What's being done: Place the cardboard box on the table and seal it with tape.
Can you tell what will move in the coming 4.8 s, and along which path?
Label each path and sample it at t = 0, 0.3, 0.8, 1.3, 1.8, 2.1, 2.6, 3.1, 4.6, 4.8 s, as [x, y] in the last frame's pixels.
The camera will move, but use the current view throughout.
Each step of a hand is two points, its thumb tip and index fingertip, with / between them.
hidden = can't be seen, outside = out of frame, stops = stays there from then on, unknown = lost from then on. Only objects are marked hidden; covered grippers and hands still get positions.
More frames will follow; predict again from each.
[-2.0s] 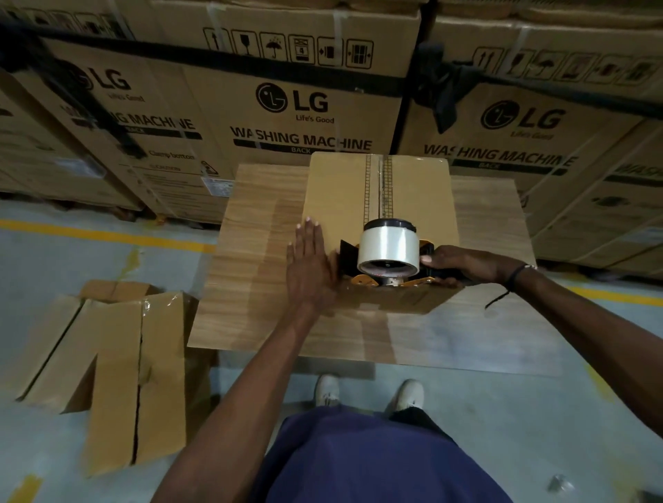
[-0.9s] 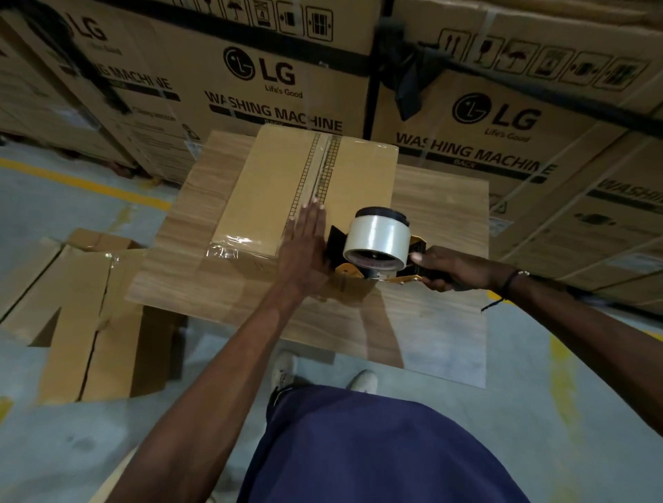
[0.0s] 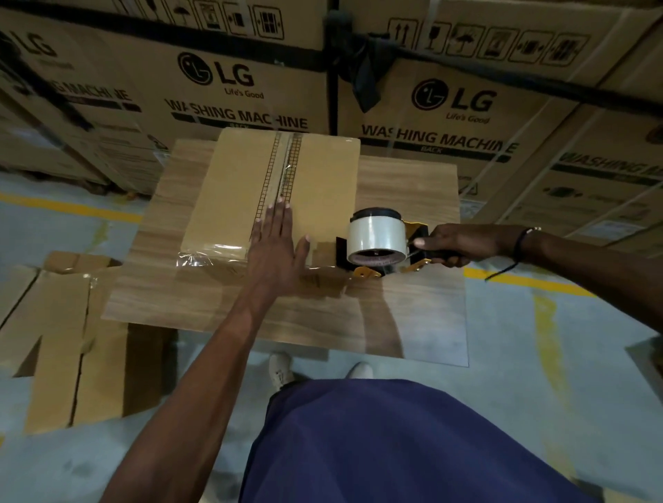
yellow and black tape dispenser: [381, 246] [401, 250] [395, 256] [372, 250] [395, 244] [411, 241] [405, 258] stops
left hand: [304, 236]/[284, 208] [303, 236]/[284, 207] [303, 236]/[284, 208] [330, 249]/[318, 208] [328, 234]/[318, 208] [329, 232]/[320, 209] [328, 234]/[320, 210] [326, 231]/[318, 210] [199, 213]/[194, 201] [211, 209]/[213, 200]
right hand: [411, 241]/[443, 259] [424, 250]/[458, 269] [419, 253]/[456, 267] [401, 236]/[445, 256] [414, 238]/[456, 257] [428, 252]/[453, 276] [415, 288]/[436, 279] [344, 230]/[354, 223] [334, 239]/[355, 217] [331, 222]/[344, 206]

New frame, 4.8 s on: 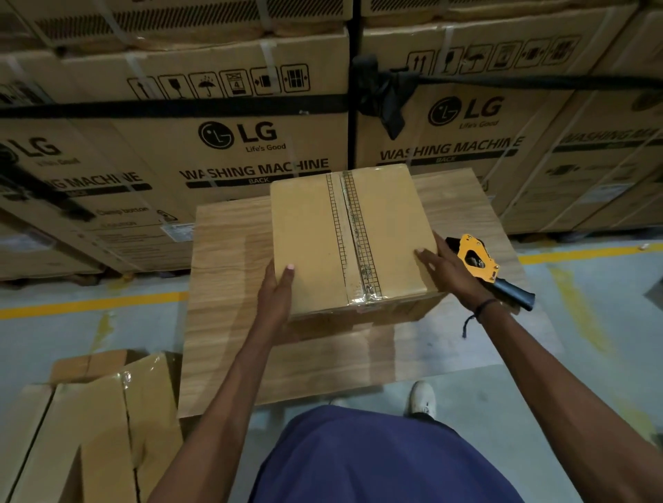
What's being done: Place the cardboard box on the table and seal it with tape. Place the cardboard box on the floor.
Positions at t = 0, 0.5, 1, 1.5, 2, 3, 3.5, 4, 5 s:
square cardboard box with grid-printed seam: [352, 246] [357, 251] [479, 201] outside outside [643, 251] [602, 267] stops
left hand: [292, 265]/[283, 257] [291, 246]/[283, 238] [395, 181]/[375, 175] outside outside [612, 252]/[604, 248] [580, 269]/[569, 263] [593, 260]/[586, 256] outside
right hand: [417, 247]/[419, 229] [424, 234]/[423, 222] [604, 226]/[586, 213] outside outside outside [634, 274]/[628, 271] outside outside

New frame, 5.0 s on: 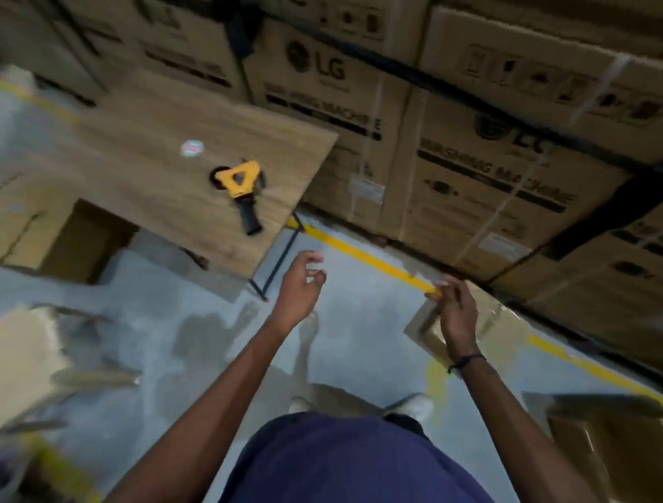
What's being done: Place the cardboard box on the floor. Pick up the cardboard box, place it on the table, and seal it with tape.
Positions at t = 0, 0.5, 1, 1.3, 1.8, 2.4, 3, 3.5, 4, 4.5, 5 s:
long tan cardboard box: [47, 226] [47, 226] [47, 226] [47, 226] [47, 226] [55, 216] [52, 218] outside outside [32, 80] [118, 119]
left hand: [320, 273]/[321, 262] [100, 302]/[93, 292] outside outside outside outside outside outside outside outside [55, 69]/[63, 55]
right hand: [445, 283]/[438, 279] [184, 242]/[182, 238] [25, 185]/[27, 186] outside outside [37, 207]/[73, 208] [29, 203]/[51, 203] outside outside outside [58, 113]/[104, 121]

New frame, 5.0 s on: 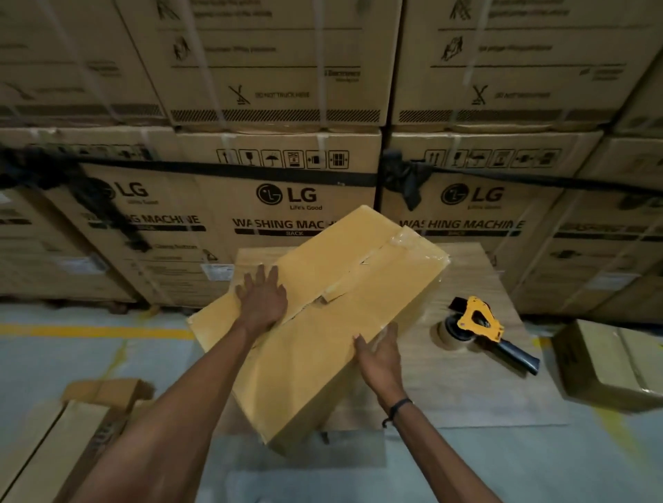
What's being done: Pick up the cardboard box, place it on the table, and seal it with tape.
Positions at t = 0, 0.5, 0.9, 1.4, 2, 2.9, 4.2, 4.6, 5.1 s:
yellow and black tape dispenser: [480, 326] [480, 326] [480, 326] [480, 326] [480, 326] [473, 321] [449, 202] [367, 208] [303, 212]
long tan cardboard box: [326, 311] [325, 309] [334, 294] [333, 289] [315, 286] [320, 282] [384, 283] stops
left hand: [284, 286]/[273, 267] [281, 337]/[256, 317] [271, 298]/[258, 273] [311, 280]/[309, 254] [396, 287]/[405, 268] [483, 306]/[480, 302] [486, 283]/[485, 284] [338, 244]/[358, 253] [293, 256]/[291, 254]
right hand: [354, 334]/[394, 321] [321, 305]/[321, 276] [319, 284]/[328, 263] [339, 277]/[354, 256] [466, 296]/[478, 286] [485, 345]/[500, 344] [473, 209]/[457, 223] [392, 209]/[386, 236] [325, 212]/[329, 243]

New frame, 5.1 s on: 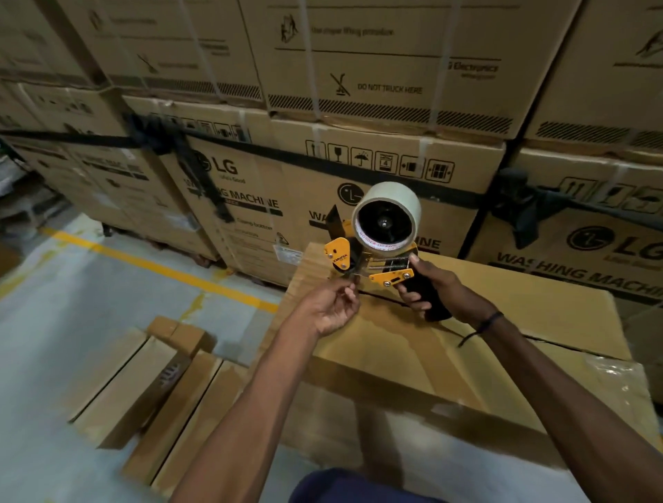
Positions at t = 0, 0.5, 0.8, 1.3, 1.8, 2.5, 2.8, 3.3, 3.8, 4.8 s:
yellow and black tape dispenser: [380, 244] [377, 261] [399, 268] [424, 266] [416, 284] [410, 290] [410, 290] [409, 287] [405, 283] [487, 269]
left hand: [357, 286]/[355, 285] [332, 280]/[342, 279] [309, 267]/[309, 272] [308, 260]/[309, 266] [314, 263]/[316, 266] [314, 267]/[315, 272] [326, 285]/[316, 278] [337, 271]/[333, 288] [345, 279]/[326, 285] [412, 327]/[407, 309]
right hand: [407, 255]/[402, 289] [402, 270]/[402, 303] [425, 276]/[431, 305] [455, 271]/[463, 300] [438, 330]/[446, 319] [435, 333]/[440, 317] [435, 334]/[440, 317] [436, 334]/[442, 317] [434, 328]/[440, 313] [527, 315]/[541, 313]

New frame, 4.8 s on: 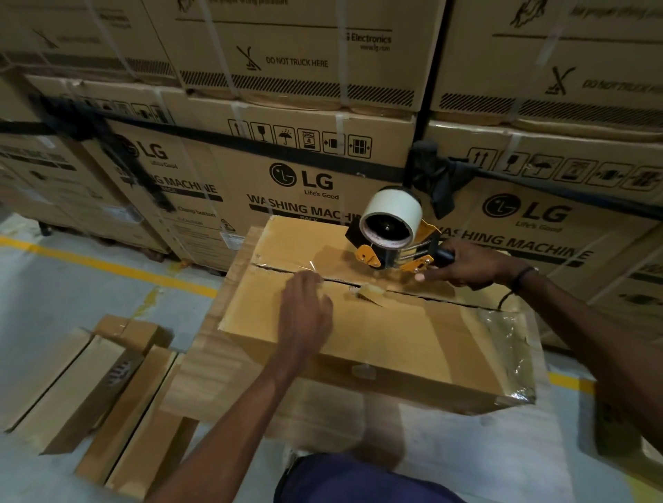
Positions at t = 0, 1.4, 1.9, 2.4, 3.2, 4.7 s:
yellow and black tape dispenser: [392, 236] [394, 276] [426, 283] [431, 279] [494, 293] [528, 315]
long tan cardboard box: [373, 309] [373, 309] [373, 309] [378, 304] [380, 303] [358, 301]
left hand: [324, 297]/[319, 280] [356, 299]/[346, 270] [358, 307]/[346, 274] [392, 319]/[380, 281] [468, 343]/[437, 295] [508, 362]/[473, 301]
right hand: [421, 276]/[435, 273] [418, 308]/[423, 302] [449, 315]/[454, 307] [459, 313]/[462, 306] [518, 332]/[511, 314] [552, 364]/[533, 329]

